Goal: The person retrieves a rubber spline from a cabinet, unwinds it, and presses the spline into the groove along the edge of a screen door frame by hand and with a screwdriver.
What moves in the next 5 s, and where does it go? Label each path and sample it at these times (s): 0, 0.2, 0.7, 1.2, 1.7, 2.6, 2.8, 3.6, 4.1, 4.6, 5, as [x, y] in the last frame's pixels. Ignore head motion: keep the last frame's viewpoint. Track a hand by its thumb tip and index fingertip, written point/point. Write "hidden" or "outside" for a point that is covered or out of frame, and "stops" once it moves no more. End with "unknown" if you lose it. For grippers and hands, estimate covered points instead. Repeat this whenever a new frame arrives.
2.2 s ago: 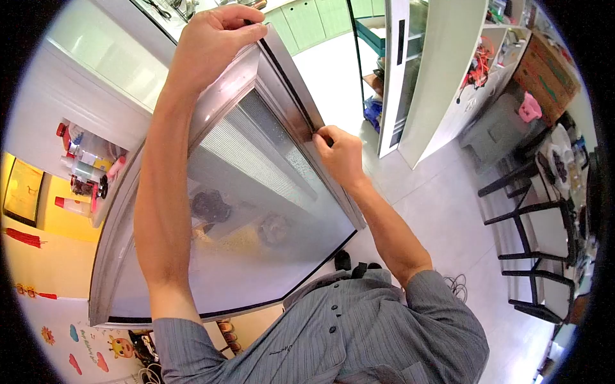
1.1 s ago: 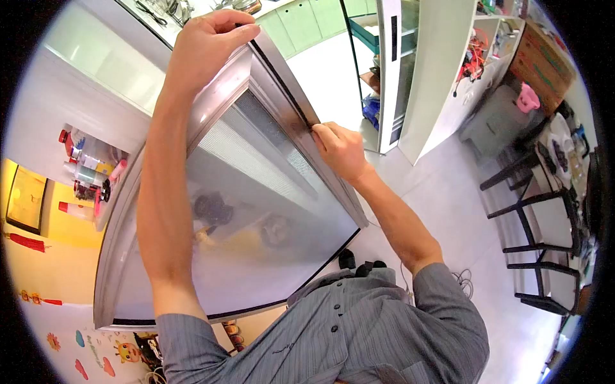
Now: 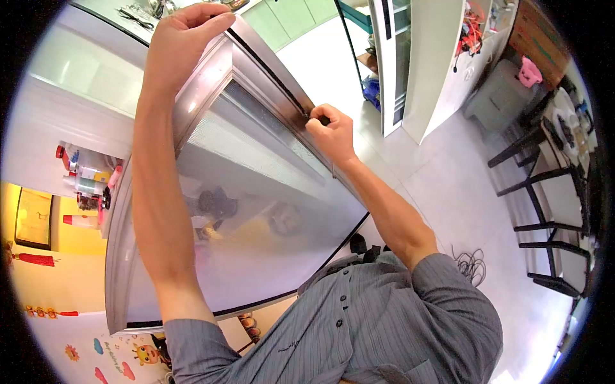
long black-handled screwdriver: [328, 139] [332, 135] [318, 122] [331, 99] [372, 178] [379, 225] [385, 228] [396, 249] [404, 250] [413, 235] [393, 227]
left hand: [229, 19]/[227, 13] [229, 18]/[225, 13] [229, 20]/[228, 15] [230, 18]/[228, 15] [227, 23]/[211, 12] [317, 152]/[327, 138] [325, 156]/[333, 145] [346, 185]/[352, 176] [366, 228]/[368, 218] [391, 223]/[391, 223] [382, 203]/[383, 210]
right hand: [314, 123]/[314, 123] [317, 128]/[317, 128] [308, 116]/[311, 118] [318, 103]/[317, 107] [360, 150]/[359, 156] [397, 201]/[394, 205] [405, 206]/[403, 210] [423, 236]/[420, 238] [432, 253]/[428, 251] [429, 237]/[425, 237] [394, 240]/[393, 238]

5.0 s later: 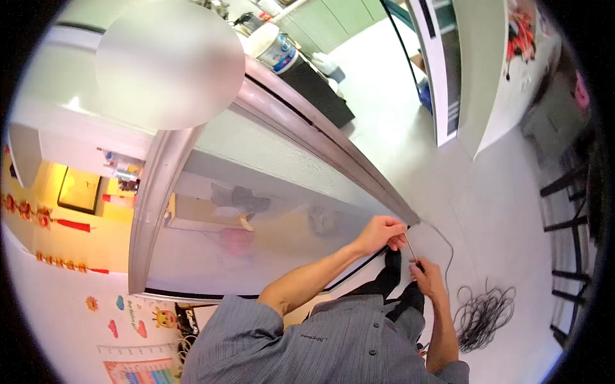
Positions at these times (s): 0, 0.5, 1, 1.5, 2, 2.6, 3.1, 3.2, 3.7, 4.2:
long black-handled screwdriver: [413, 253] [403, 230] [350, 161] [355, 161] [345, 149] [362, 161] [404, 226] [403, 236] [422, 253] [469, 263]
left hand: [403, 226]/[405, 233] [348, 186]/[347, 185] [331, 172]/[329, 165] [207, 88]/[180, 96] [207, 87]/[178, 93] [207, 87]/[178, 92] [314, 143]/[307, 135] [317, 132]/[310, 125] [316, 128]/[312, 129] [373, 144]/[368, 143]
right hand: [412, 267]/[413, 264] [396, 243]/[396, 249] [367, 194]/[363, 168] [369, 188]/[362, 163] [363, 174]/[349, 146] [389, 184]/[370, 157] [406, 239]/[408, 220] [404, 250]/[405, 235] [421, 263]/[421, 247] [467, 275]/[468, 263]

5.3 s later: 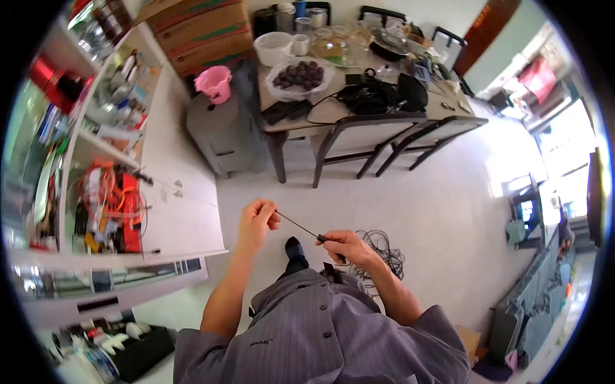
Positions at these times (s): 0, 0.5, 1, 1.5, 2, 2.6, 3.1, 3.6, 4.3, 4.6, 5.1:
long black-handled screwdriver: [312, 234] [330, 157] [354, 100] [365, 87] [345, 94] [403, 98] [423, 104] [396, 162] [338, 320] [283, 354] outside
small thin black-handled pick tool: hidden hidden hidden hidden hidden hidden hidden hidden [323, 307] [262, 339] outside
left hand: [272, 203]/[275, 211] [285, 128]/[292, 135] [348, 93]/[354, 98] [350, 83]/[354, 88] [334, 80]/[344, 84] [387, 85]/[396, 86] [411, 95]/[418, 97] [384, 150]/[392, 151] [325, 317]/[325, 308] [270, 350]/[274, 340] outside
right hand: [326, 244]/[320, 246] [344, 169]/[344, 161] [369, 114]/[367, 107] [393, 102]/[388, 93] [418, 92]/[416, 91] [455, 95]/[457, 99] [452, 94]/[453, 96] [408, 48]/[410, 51] [322, 302]/[324, 302] [265, 341]/[267, 340] outside

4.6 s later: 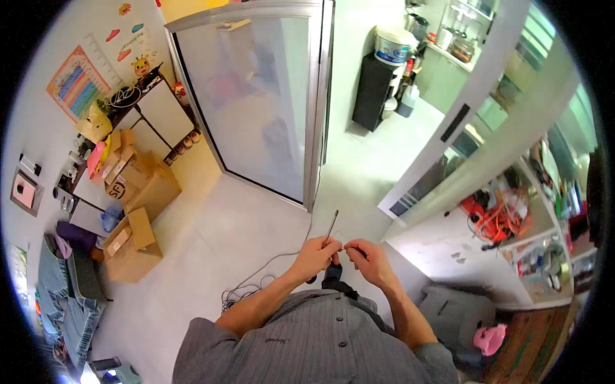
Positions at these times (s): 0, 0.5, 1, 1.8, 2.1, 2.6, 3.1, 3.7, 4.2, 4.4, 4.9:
long black-handled screwdriver: [324, 245] [318, 155] [297, 14] [305, 3] stops
small thin black-handled pick tool: [353, 249] [335, 162] [317, 95] [318, 95] [318, 93] [319, 77] [323, 76] [326, 64] stops
left hand: [339, 243]/[339, 252] [328, 153]/[328, 161] [303, 15]/[309, 11] [306, 2]/outside [306, 2]/outside [307, 2]/outside [307, 3]/outside stops
right hand: [350, 251]/[346, 250] [337, 167]/[337, 163] [316, 95]/[314, 98] [317, 94]/[316, 96] [317, 93]/[315, 95] [317, 76]/[314, 79] [322, 75]/[325, 74] [323, 63]/[325, 65] stops

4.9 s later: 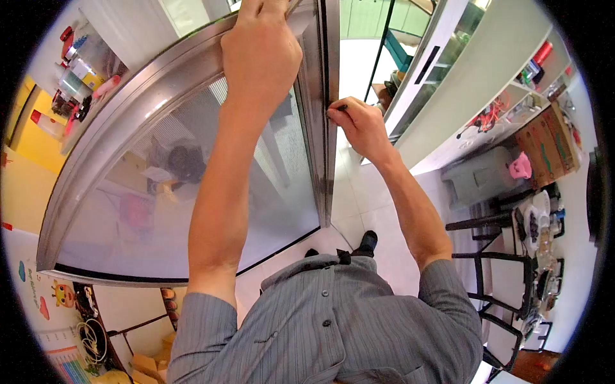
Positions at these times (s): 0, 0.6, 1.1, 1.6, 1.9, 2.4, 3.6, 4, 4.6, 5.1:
long black-handled screwdriver: [290, 10] [288, 11] [284, 8] [288, 6] [288, 7] [285, 4] [302, 149] [305, 140] [315, 142] [313, 142]
small thin black-handled pick tool: [337, 109] [335, 114] [333, 123] [345, 103] [339, 107] [332, 104] [332, 102] [334, 107] [334, 112] [335, 107]
left hand: [277, 20]/outside [279, 18]/outside [274, 19]/outside [274, 21]/[281, 2] [275, 19]/outside [270, 16]/outside [320, 132]/[322, 133] [322, 121]/[326, 129] [322, 119]/[327, 126] [318, 123]/[321, 126]
right hand: [332, 111]/[335, 109] [329, 116]/[332, 113] [326, 123]/[329, 119] [338, 104]/[337, 105] [334, 109]/[334, 108] [327, 104]/[331, 105] [328, 110]/[332, 108] [329, 112]/[330, 111] [330, 116]/[331, 114] [330, 110]/[332, 109]

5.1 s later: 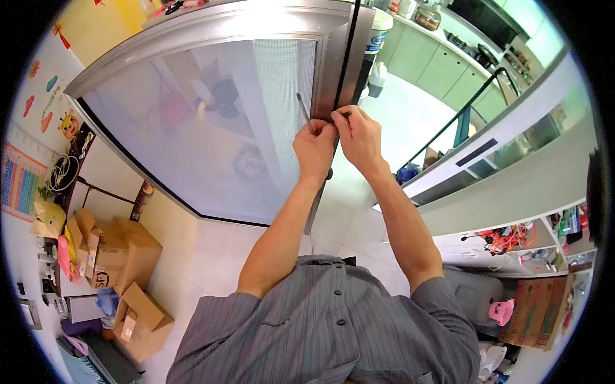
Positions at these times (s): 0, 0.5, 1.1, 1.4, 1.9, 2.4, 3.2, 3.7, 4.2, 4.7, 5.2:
long black-handled screwdriver: [313, 136] [310, 139] [313, 153] [309, 140] [309, 139] [309, 140] [306, 139] [305, 139] [303, 132] [314, 125] [324, 128]
small thin black-handled pick tool: [342, 115] [347, 118] [345, 117] [351, 116] [340, 110] [345, 117] [338, 121] [345, 120] [351, 127] [350, 134] [350, 137]
right hand: [336, 114]/[340, 115] [341, 117]/[341, 116] [338, 115]/[341, 116] [345, 116]/[345, 118] [334, 111]/[337, 109] [339, 116]/[340, 114] [333, 120]/[336, 119] [339, 118]/[341, 117] [346, 125]/[342, 123] [343, 132]/[339, 126] [342, 135]/[342, 128]

